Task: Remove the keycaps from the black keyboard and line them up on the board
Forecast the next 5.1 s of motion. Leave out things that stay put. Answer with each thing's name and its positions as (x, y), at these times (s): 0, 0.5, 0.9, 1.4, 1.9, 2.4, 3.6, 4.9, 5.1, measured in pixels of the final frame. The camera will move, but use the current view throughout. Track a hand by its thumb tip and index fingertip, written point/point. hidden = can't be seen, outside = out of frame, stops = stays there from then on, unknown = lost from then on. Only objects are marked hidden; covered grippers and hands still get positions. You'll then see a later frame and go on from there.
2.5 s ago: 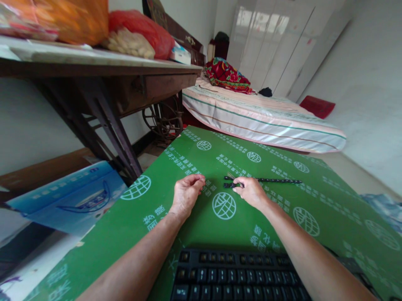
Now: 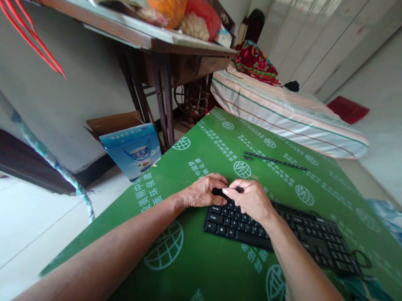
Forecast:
black-handled wire keycap puller: (239, 190) (241, 194) (244, 195) (250, 191) (251, 193) (255, 195) (228, 194) (255, 158) (255, 157)
black keycap: hidden hidden hidden (231, 195) (230, 194) (228, 191) (223, 181) (253, 158) (253, 158)
left hand: (226, 204)/(233, 200) (228, 203)/(234, 200) (228, 201)/(233, 199) (232, 200)/(235, 197) (232, 199)/(234, 196) (230, 197)/(231, 196) (228, 185)/(225, 184) (223, 183)/(224, 182) (223, 183)/(224, 182)
right hand: (226, 190)/(228, 196) (232, 193)/(235, 197) (234, 193)/(239, 198) (236, 188)/(242, 194) (236, 188)/(241, 195) (243, 185)/(244, 193) (226, 188)/(221, 184) (254, 161)/(252, 161) (254, 161)/(253, 160)

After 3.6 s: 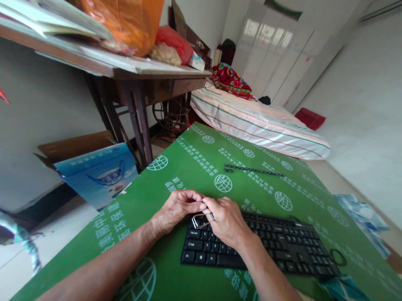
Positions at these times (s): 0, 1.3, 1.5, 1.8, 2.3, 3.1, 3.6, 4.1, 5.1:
black-handled wire keycap puller: (209, 216) (237, 171) (237, 170) (237, 170) (237, 170) (237, 170) (252, 166) (247, 203) (220, 210)
black keycap: (202, 203) (235, 172) (235, 172) (234, 171) (234, 171) (235, 171) (238, 173) stops
right hand: (206, 210)/(202, 205) (236, 174)/(235, 174) (236, 174)/(235, 173) (236, 174)/(235, 173) (235, 174)/(234, 173) (236, 174)/(234, 171) (242, 163)/(244, 169) (242, 190)/(239, 203) (205, 220)/(210, 224)

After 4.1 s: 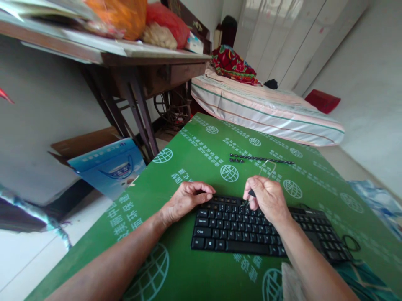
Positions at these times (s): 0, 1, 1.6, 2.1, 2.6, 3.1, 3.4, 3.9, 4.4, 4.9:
black-handled wire keycap puller: (253, 191) (225, 199) (228, 199) (229, 195) (231, 199) (233, 202) (235, 201) (240, 199) (242, 197) (243, 196)
left hand: (213, 197)/(214, 196) (214, 200)/(216, 199) (214, 200)/(216, 199) (214, 201)/(216, 199) (214, 201)/(216, 199) (215, 204)/(218, 201) (221, 209)/(227, 205) (224, 210)/(228, 207) (226, 213)/(228, 206) (223, 207)/(228, 204)
right hand: (248, 178)/(245, 191) (211, 209)/(217, 212) (216, 205)/(223, 211) (215, 205)/(221, 207) (221, 201)/(224, 204) (226, 203)/(229, 205) (227, 203)/(231, 204) (230, 202)/(236, 205) (229, 198)/(236, 202) (228, 192)/(235, 200)

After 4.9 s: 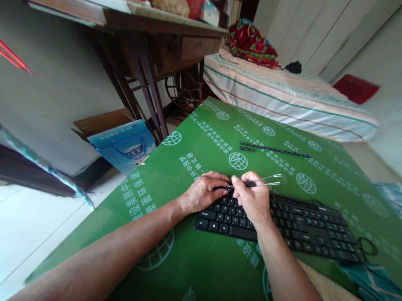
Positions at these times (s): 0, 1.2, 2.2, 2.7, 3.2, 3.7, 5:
black-handled wire keycap puller: (250, 184) (230, 188) (264, 152) (260, 149) (260, 148) (260, 148) (255, 187)
black keycap: (229, 188) (222, 180) (257, 152) (253, 150) (253, 150) (254, 150) (258, 150)
left hand: (228, 192)/(233, 191) (223, 186)/(223, 181) (221, 184)/(222, 182) (219, 185)/(221, 182) (219, 184)/(221, 182) (219, 184)/(221, 181) (222, 187)/(224, 185)
right hand: (234, 179)/(241, 187) (226, 186)/(223, 179) (256, 156)/(256, 153) (253, 154)/(253, 150) (254, 153)/(253, 148) (254, 153)/(253, 148) (239, 189)/(239, 190)

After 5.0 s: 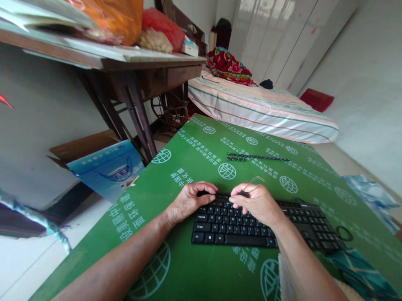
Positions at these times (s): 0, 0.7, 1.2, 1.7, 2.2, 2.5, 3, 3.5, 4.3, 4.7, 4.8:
black-handled wire keycap puller: (244, 194) (234, 195) (236, 195) (237, 197) (240, 198) (240, 199) (243, 196) (245, 196) (235, 202) (233, 200) (233, 200)
black keycap: hidden hidden hidden hidden hidden hidden (226, 203) (226, 200) (221, 194) stops
left hand: (215, 199)/(217, 196) (217, 200)/(219, 197) (216, 200)/(218, 197) (216, 200)/(218, 197) (222, 207)/(228, 203) (226, 207)/(229, 203) (227, 206)/(229, 203) (223, 204)/(228, 201) (225, 198)/(222, 196) stops
right hand: (230, 199)/(230, 199) (222, 202)/(224, 206) (222, 202)/(227, 204) (227, 197)/(231, 201) (233, 198)/(237, 201) (233, 198)/(237, 202) (232, 195)/(239, 200) (231, 193)/(239, 200) (231, 200)/(222, 191) (227, 200)/(221, 200) (227, 200)/(222, 201)

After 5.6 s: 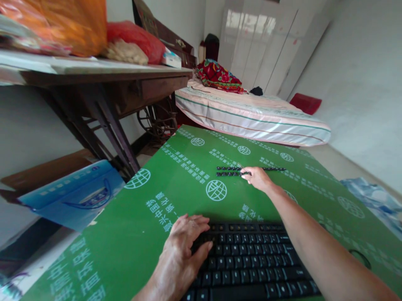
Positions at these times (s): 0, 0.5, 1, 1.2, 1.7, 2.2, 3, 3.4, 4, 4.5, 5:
black-handled wire keycap puller: (247, 173) (246, 173) (246, 173) (246, 172) (256, 172) (244, 225) (237, 233) (237, 233) (238, 233) (239, 233) (243, 233)
left hand: (207, 243)/(211, 230) (207, 243)/(211, 230) (208, 243)/(212, 230) (208, 243)/(211, 230) (208, 240)/(213, 230) (204, 237)/(213, 232) (206, 240)/(214, 233) (207, 240)/(214, 233) (207, 240)/(215, 234) (213, 244)/(220, 235) (226, 243)/(233, 238)
right hand: (242, 177)/(240, 173) (242, 176)/(239, 173) (242, 177)/(239, 172) (242, 177)/(239, 171) (249, 165)/(248, 174) (234, 223)/(234, 225) (220, 243)/(225, 247) (220, 236)/(225, 243) (223, 232)/(231, 243) (228, 232)/(234, 239) (232, 233)/(239, 239)

